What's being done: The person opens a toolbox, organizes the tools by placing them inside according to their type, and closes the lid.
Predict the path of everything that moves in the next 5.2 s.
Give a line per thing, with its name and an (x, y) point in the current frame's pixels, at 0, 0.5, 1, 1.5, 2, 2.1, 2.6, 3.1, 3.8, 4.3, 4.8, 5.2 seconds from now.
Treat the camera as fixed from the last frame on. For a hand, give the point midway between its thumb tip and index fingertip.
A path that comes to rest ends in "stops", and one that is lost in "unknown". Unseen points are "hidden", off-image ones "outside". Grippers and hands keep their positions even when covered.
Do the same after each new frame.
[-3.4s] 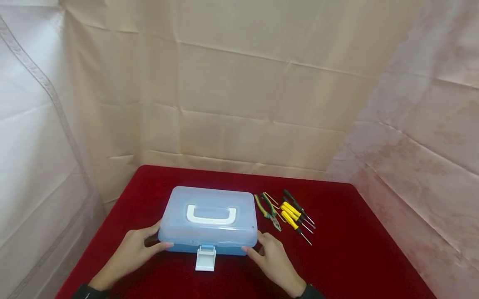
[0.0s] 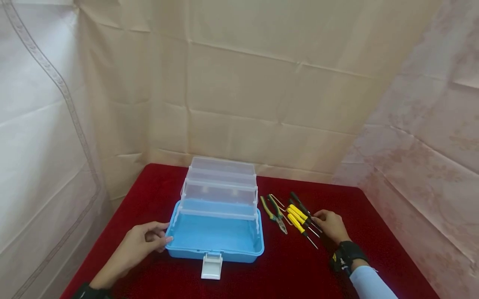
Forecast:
small dark-handled screwdriver: (308, 213) (309, 213) (307, 211) (314, 211) (314, 202) (313, 200) (304, 194) (301, 193) (296, 189) (292, 188) (289, 187) (286, 184)
right hand: (314, 219) (313, 218) (309, 215) (317, 216) (316, 206) (315, 204) (307, 198) (304, 196) (299, 193) (295, 192) (292, 190) (288, 188)

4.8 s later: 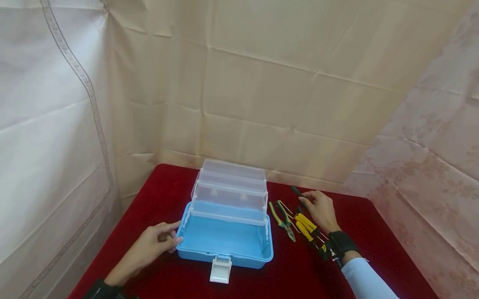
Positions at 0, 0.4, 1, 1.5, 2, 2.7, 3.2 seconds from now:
small dark-handled screwdriver: (299, 194) (296, 192) (288, 188) (285, 185) (278, 182) (269, 178) (260, 176)
right hand: (301, 198) (297, 195) (290, 193) (287, 189) (281, 186) (271, 180) (263, 178)

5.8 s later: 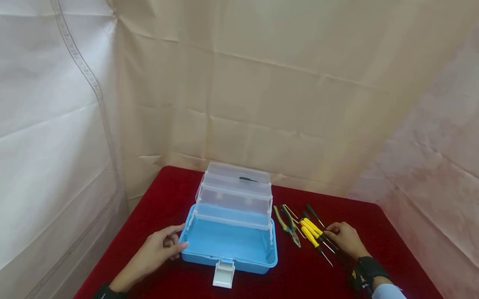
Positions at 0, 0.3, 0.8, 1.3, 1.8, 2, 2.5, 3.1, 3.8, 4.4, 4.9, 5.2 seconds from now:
dark-handled screwdriver: (314, 214) (314, 214) (315, 215) (322, 223) (322, 227) (326, 228) (326, 233) (332, 219) (328, 212) (326, 209) (323, 207) (320, 205)
right hand: (326, 232) (327, 226) (325, 227) (329, 232) (328, 235) (330, 237) (332, 241) (336, 227) (333, 220) (331, 216) (329, 214) (326, 211)

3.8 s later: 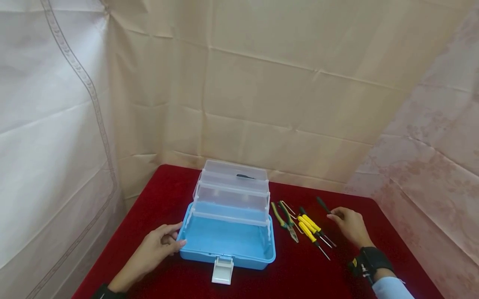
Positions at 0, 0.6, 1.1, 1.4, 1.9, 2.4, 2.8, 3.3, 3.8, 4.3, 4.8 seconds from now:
dark-handled screwdriver: (325, 208) (323, 205) (320, 202) (317, 200) (314, 199) (313, 197) (308, 195) (304, 193) (299, 192) (294, 190) (289, 188)
right hand: (330, 215) (328, 211) (325, 209) (323, 206) (320, 205) (318, 203) (314, 201) (309, 199) (304, 198) (300, 196) (294, 193)

